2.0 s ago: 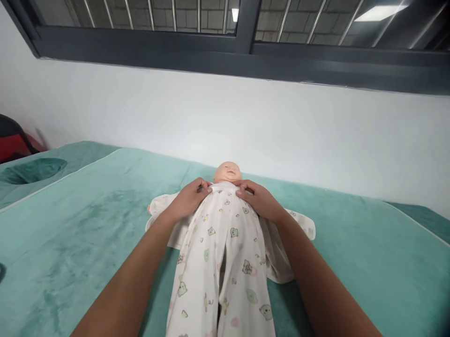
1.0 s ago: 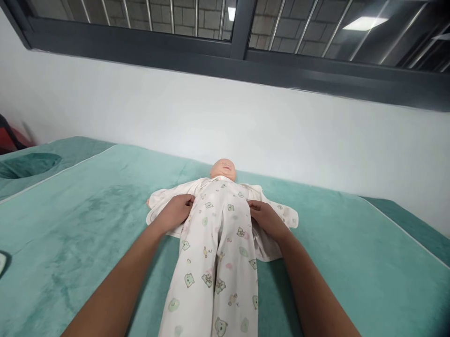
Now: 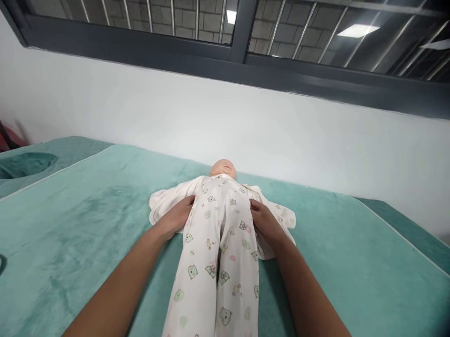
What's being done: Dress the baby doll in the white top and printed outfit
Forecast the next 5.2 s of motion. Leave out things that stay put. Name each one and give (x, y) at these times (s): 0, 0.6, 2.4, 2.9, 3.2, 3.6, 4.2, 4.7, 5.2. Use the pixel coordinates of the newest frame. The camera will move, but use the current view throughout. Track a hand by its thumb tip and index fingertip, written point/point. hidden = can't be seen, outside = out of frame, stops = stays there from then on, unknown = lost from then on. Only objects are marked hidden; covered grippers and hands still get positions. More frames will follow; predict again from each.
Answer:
printed baby pants: (218, 251) (222, 250) (216, 250) (220, 253) (220, 252) (217, 248) (216, 247) (216, 239) (213, 256)
left hand: (205, 207)/(209, 204) (209, 203)/(210, 201) (203, 192)/(210, 196) (204, 194)/(208, 197) (203, 194)/(207, 196) (208, 197)/(208, 200) (207, 181)/(208, 181) (205, 174)/(209, 176) (188, 200)/(193, 197)
right hand: (243, 211)/(243, 212) (242, 206)/(248, 207) (234, 209)/(233, 212) unknown

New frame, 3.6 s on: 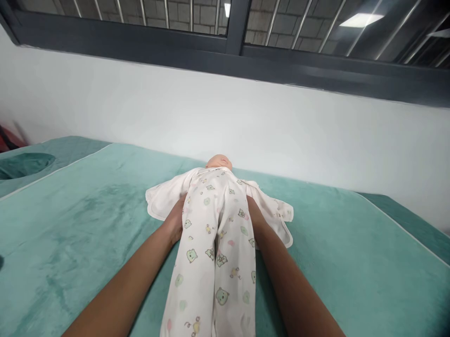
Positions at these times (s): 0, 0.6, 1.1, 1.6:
printed baby pants: (214, 245) (213, 244) (213, 236) (211, 253)
left hand: (204, 194)/(205, 197) (204, 177)/(205, 178) (202, 171)/(206, 172) (185, 197)/(190, 194)
right hand: (231, 203)/(228, 203) (225, 174)/(224, 175) (222, 172)/(221, 175) (243, 205)/(238, 200)

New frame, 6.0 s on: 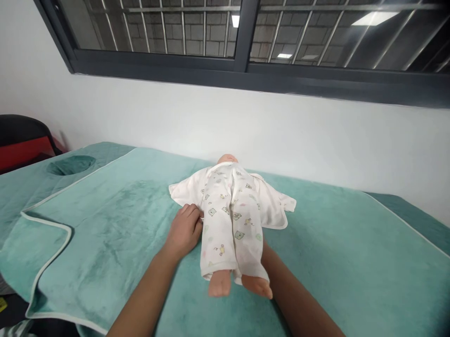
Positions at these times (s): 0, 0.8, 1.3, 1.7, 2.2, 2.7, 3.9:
white long-sleeved baby top: (231, 184) (230, 190) (231, 191) (231, 191) (223, 192) (224, 195) (225, 200)
left hand: (200, 219)/(202, 225) (199, 211)/(193, 219) (192, 208)/(181, 198) (188, 210)/(186, 197) (187, 210)/(188, 202) (205, 222)/(212, 225) (210, 268)/(199, 289)

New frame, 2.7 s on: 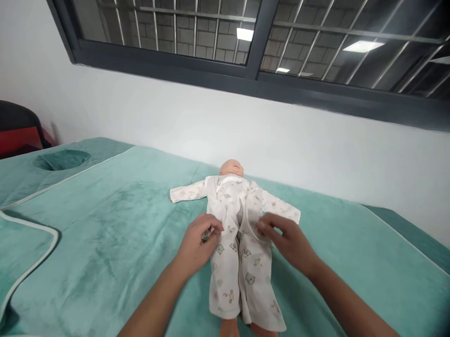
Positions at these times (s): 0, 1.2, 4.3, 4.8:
white long-sleeved baby top: (233, 202) (230, 206) (245, 212) (245, 212)
printed baby pants: (240, 256) (239, 259) (241, 273) (240, 273)
left hand: (214, 231)/(221, 235) (219, 285)/(208, 310) outside/(269, 330) outside/(269, 330)
right hand: (258, 219)/(260, 229) (226, 174)/(228, 175) unknown

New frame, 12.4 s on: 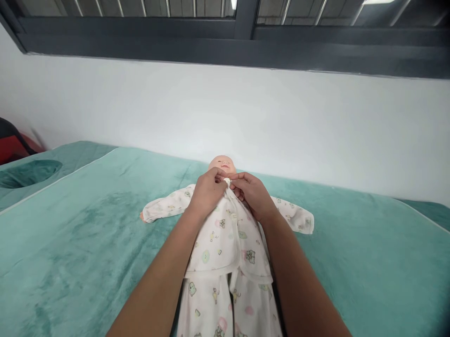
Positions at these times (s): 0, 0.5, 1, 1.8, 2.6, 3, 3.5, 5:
left hand: (222, 184)/(228, 178) (225, 180)/(229, 181) (226, 181)/(226, 185) (226, 200)/(232, 198) (229, 197)/(231, 200) (232, 194)/(232, 197) (232, 195)/(232, 196) (222, 195)/(231, 184)
right hand: (233, 184)/(230, 180) (231, 184)/(230, 183) (229, 182)/(231, 184) (236, 204)/(236, 209) (238, 199)/(235, 199) (241, 197)/(235, 195) (238, 198)/(235, 195) (240, 200)/(230, 195)

